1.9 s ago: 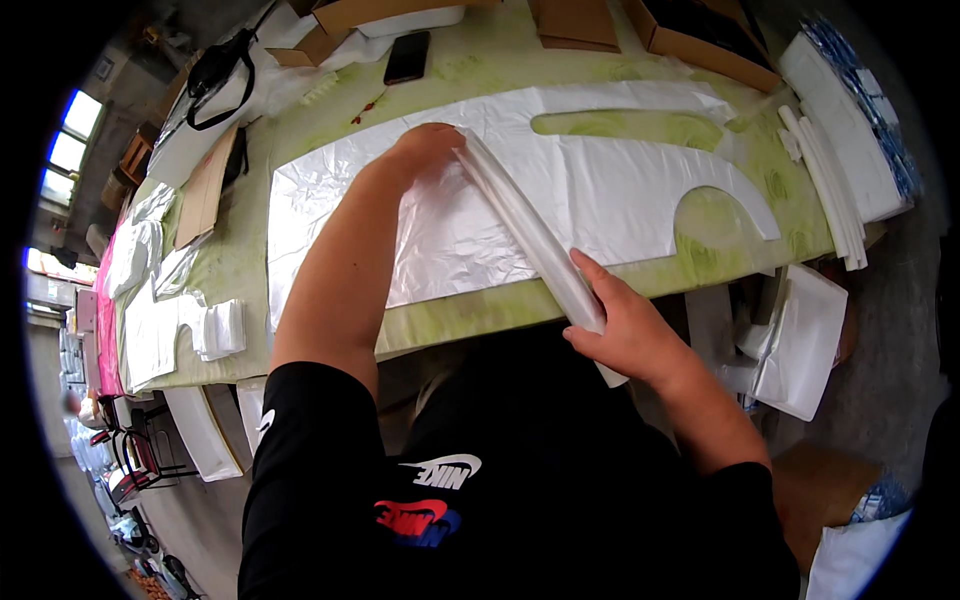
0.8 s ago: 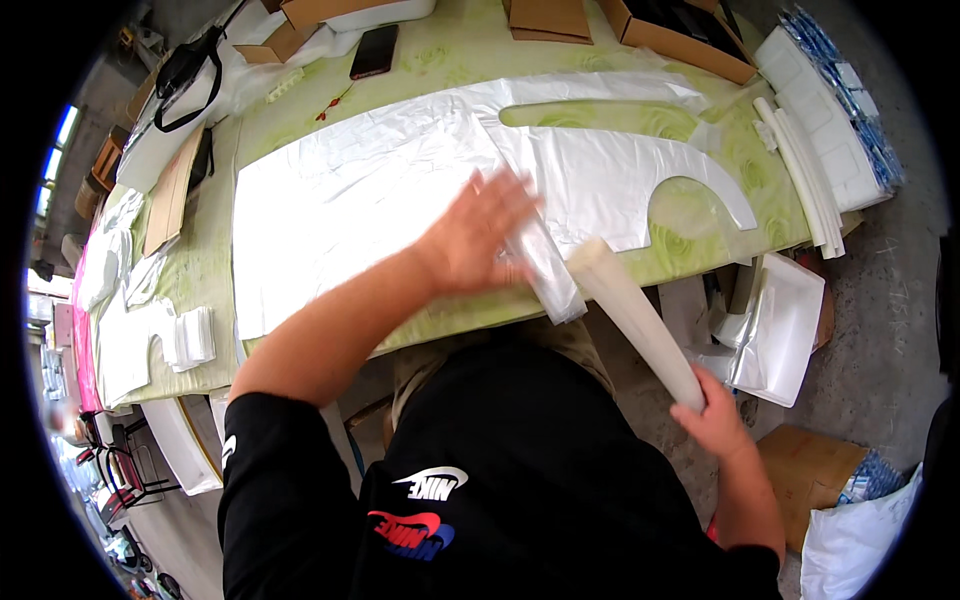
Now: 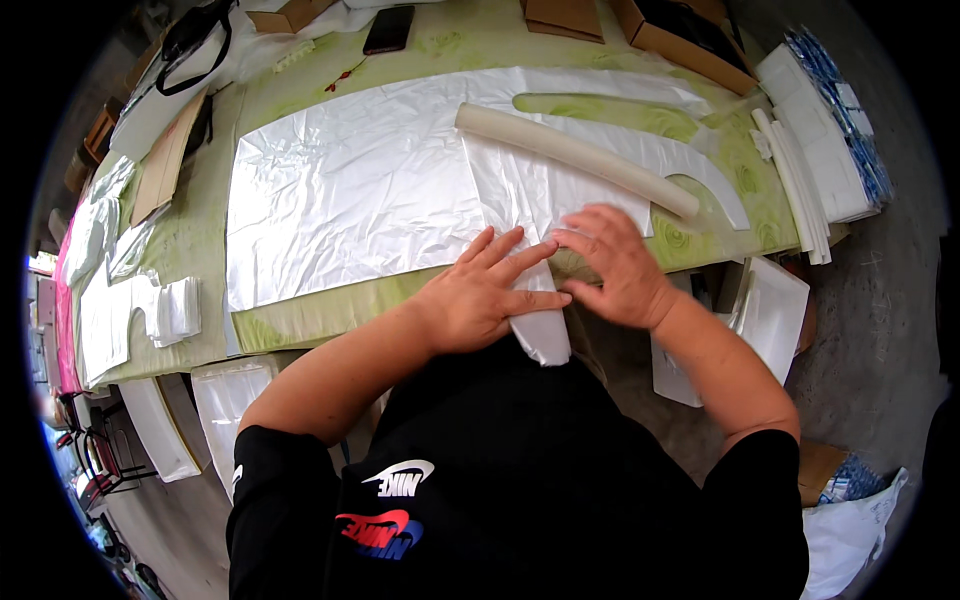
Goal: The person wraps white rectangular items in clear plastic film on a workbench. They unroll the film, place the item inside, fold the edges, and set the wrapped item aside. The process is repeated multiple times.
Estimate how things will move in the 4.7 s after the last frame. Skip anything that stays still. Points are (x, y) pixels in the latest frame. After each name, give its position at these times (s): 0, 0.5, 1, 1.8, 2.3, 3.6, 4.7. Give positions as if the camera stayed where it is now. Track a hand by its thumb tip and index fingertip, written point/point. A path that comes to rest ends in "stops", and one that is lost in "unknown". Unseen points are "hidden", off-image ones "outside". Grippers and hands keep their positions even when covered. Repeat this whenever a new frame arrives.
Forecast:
thin translucent plastic sheet: (519, 247) (518, 236) (508, 203) (493, 258) (493, 292) (476, 236) (201, 305)
left hand: (513, 312)/(562, 297) (501, 287)/(491, 205) (526, 272)/(515, 198) (485, 308)/(504, 243) (457, 301)/(487, 267) (478, 290)/(475, 234) (207, 301)/(193, 286)
right hand: (575, 273)/(564, 226) (531, 267)/(533, 258) (516, 226)/(531, 217) (523, 282)/(530, 252) (536, 327)/(529, 291) (493, 247)/(496, 211) (464, 279)/(459, 267)

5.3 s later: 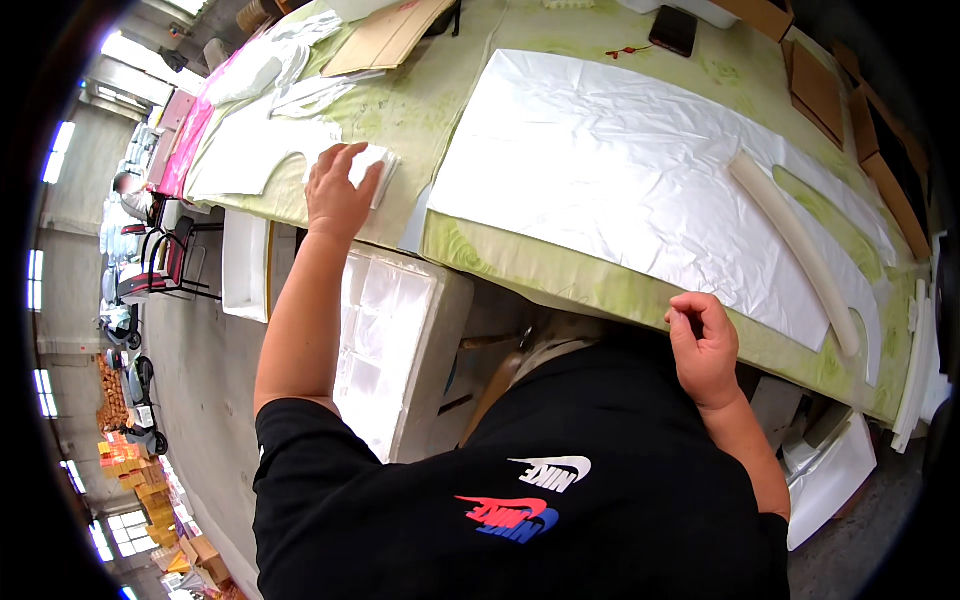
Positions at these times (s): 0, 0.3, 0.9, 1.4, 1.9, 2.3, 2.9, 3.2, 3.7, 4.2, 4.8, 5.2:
white rolling tube: (802, 247) (802, 247) (800, 255) (782, 256) (764, 256) (764, 256) (764, 256) (764, 256) (764, 256) (761, 254) (715, 230) (719, 227)
thin translucent plastic sheet: (660, 180) (660, 180) (660, 180) (660, 180) (660, 180) (716, 242) (733, 254) (676, 170) (661, 191) (710, 191) (668, 198) (676, 201)
left hand: (371, 166)/(362, 148) (365, 169)/(355, 149) (395, 170)/(395, 145) (729, 262)/(758, 243) (794, 316)/(792, 302) (799, 297)/(791, 289) (844, 240)/(830, 235) (753, 140)/(737, 125) (718, 236)/(740, 196) (732, 246)/(765, 242) (697, 264)/(718, 240) (702, 271)/(722, 245)
right hand: (674, 315)/(675, 305) (703, 317)/(706, 307) (839, 334)/(853, 303) (746, 351)/(782, 314) (763, 382)/(775, 361) (793, 356)/(808, 338) (823, 287)/(841, 254) (852, 298)/(872, 291) (850, 300)/(863, 288) (721, 328)/(730, 304) (715, 177)/(731, 140) (870, 242)/(890, 252)

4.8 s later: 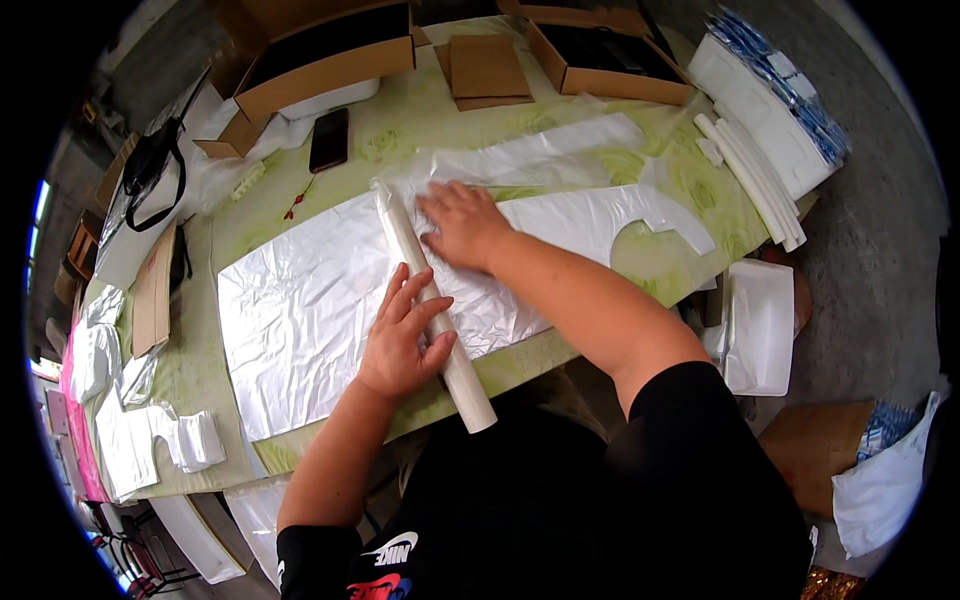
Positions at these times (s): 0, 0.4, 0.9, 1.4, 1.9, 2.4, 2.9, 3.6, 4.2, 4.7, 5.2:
white rolling tube: (432, 304) (433, 301) (432, 300) (410, 317) (369, 333) (303, 360) (239, 344) (398, 323) (472, 334) (519, 358) (640, 432)
thin translucent plastic sheet: (427, 270) (429, 272) (439, 257) (422, 267) (385, 280) (315, 307) (244, 313) (383, 279) (443, 295) (453, 292) (460, 294)
left hand: (447, 335)/(448, 303) (453, 338)/(452, 306) (458, 334)/(455, 305) (376, 348)/(370, 329) (381, 337)/(384, 307) (341, 381)/(321, 354) (287, 366)/(236, 338) (394, 292)/(357, 252) (365, 218)/(360, 208) (368, 238)/(360, 228) (382, 225)/(366, 200)
right hand: (429, 240)/(423, 195) (620, 143)/(648, 129) (489, 235)/(492, 197) (425, 370)/(397, 337) (403, 409)/(382, 403) (399, 454)/(382, 455) (421, 454)/(406, 457) (433, 416)/(411, 338) (530, 417)/(502, 345) (603, 451)/(583, 372) (690, 486)/(684, 458)

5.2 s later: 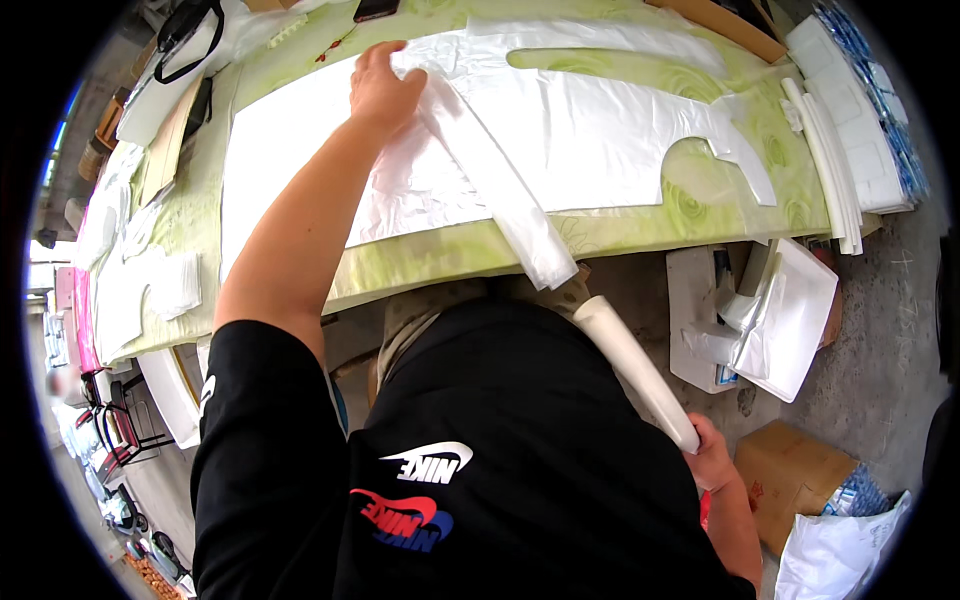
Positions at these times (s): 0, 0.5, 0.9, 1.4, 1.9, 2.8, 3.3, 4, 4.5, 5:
white rolling tube: (642, 375) (543, 198) (569, 97) (588, 98) stops
thin translucent plastic sheet: (492, 177) (493, 173) (493, 197) (499, 205) (480, 147) (488, 150) (495, 228) (507, 182) (506, 177) (509, 187)
left hand: (418, 74)/(407, 50) (497, 269)/(540, 237) (484, 284)/(529, 268) (478, 257)/(487, 189) (479, 220)/(468, 139) (514, 220)/(496, 137) (478, 290)/(509, 222) (475, 197)/(472, 197) (514, 220)/(512, 159) (460, 331)/(468, 305)
right hand: (672, 455)/(676, 422) (645, 257)/(652, 214) (628, 163)/(633, 121) (524, 251)/(515, 243) (495, 158)/(526, 175) (512, 161)/(530, 146) (543, 262)/(525, 237) (531, 204)/(544, 211) (533, 190)/(539, 174) (531, 203)/(534, 166)

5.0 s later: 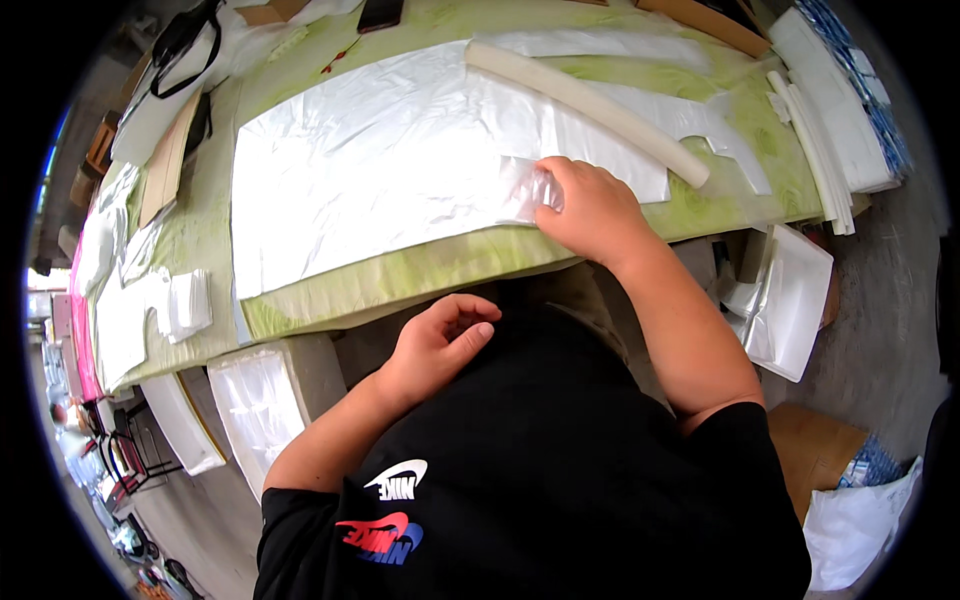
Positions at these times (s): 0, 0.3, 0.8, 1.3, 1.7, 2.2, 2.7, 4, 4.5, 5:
white rolling tube: (594, 103) (594, 103) (594, 103) (594, 103) (594, 103) (566, 130) (538, 147) (538, 147) (538, 147) (518, 158)
thin translucent plastic sheet: (531, 190) (497, 294) (291, 293) (187, 300) stops
thin translucent plastic sheet: (442, 142) (442, 142) (442, 142) (442, 142) (442, 142) (442, 142) (442, 142) (560, 158) (423, 157) (482, 144)
left hand: (487, 335)/(491, 309) (498, 279)/(516, 274) (271, 279)/(272, 269) (180, 288)/(165, 277) (195, 306)/(185, 291) (334, 218)/(332, 188) (621, 181)/(615, 157) (642, 75)/(632, 81) (351, 149)/(323, 117) (492, 186)/(487, 125)
right hand: (547, 207)/(545, 171) (517, 294)/(510, 253) (475, 261)/(469, 243) (481, 272)/(476, 261) (535, 222)/(528, 206) (603, 229)/(609, 174) (582, 231)/(592, 206) (656, 133)/(658, 90) (678, 123)/(685, 105) (547, 231)/(541, 192)

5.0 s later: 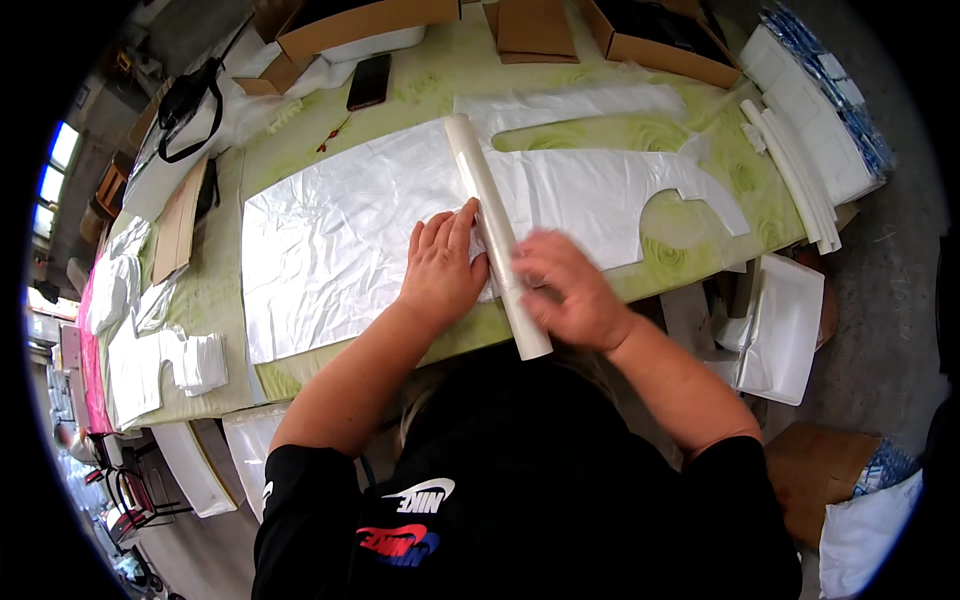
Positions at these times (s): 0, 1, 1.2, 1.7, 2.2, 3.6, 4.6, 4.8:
white rolling tube: (497, 235) (429, 248) (427, 247) (427, 240) (430, 240) (417, 219) (447, 255) (427, 240)
thin translucent plastic sheet: (473, 210) (465, 223) (465, 223) (457, 232) (454, 235) (485, 156) (501, 176) (476, 188)
left hand: (478, 259)/(469, 202) (445, 274)/(446, 244) (447, 273)/(447, 244) (445, 279)/(445, 248) (443, 278)/(445, 248) (460, 250)/(459, 219) (462, 250)/(463, 220) (452, 256)/(453, 227)
right hand: (526, 302)/(518, 268) (474, 149)/(485, 120) (573, 114)/(602, 101) (452, 196)/(440, 165) (680, 117)/(713, 106) (389, 383)/(363, 386) (382, 441)/(360, 441) (413, 374)/(385, 373)

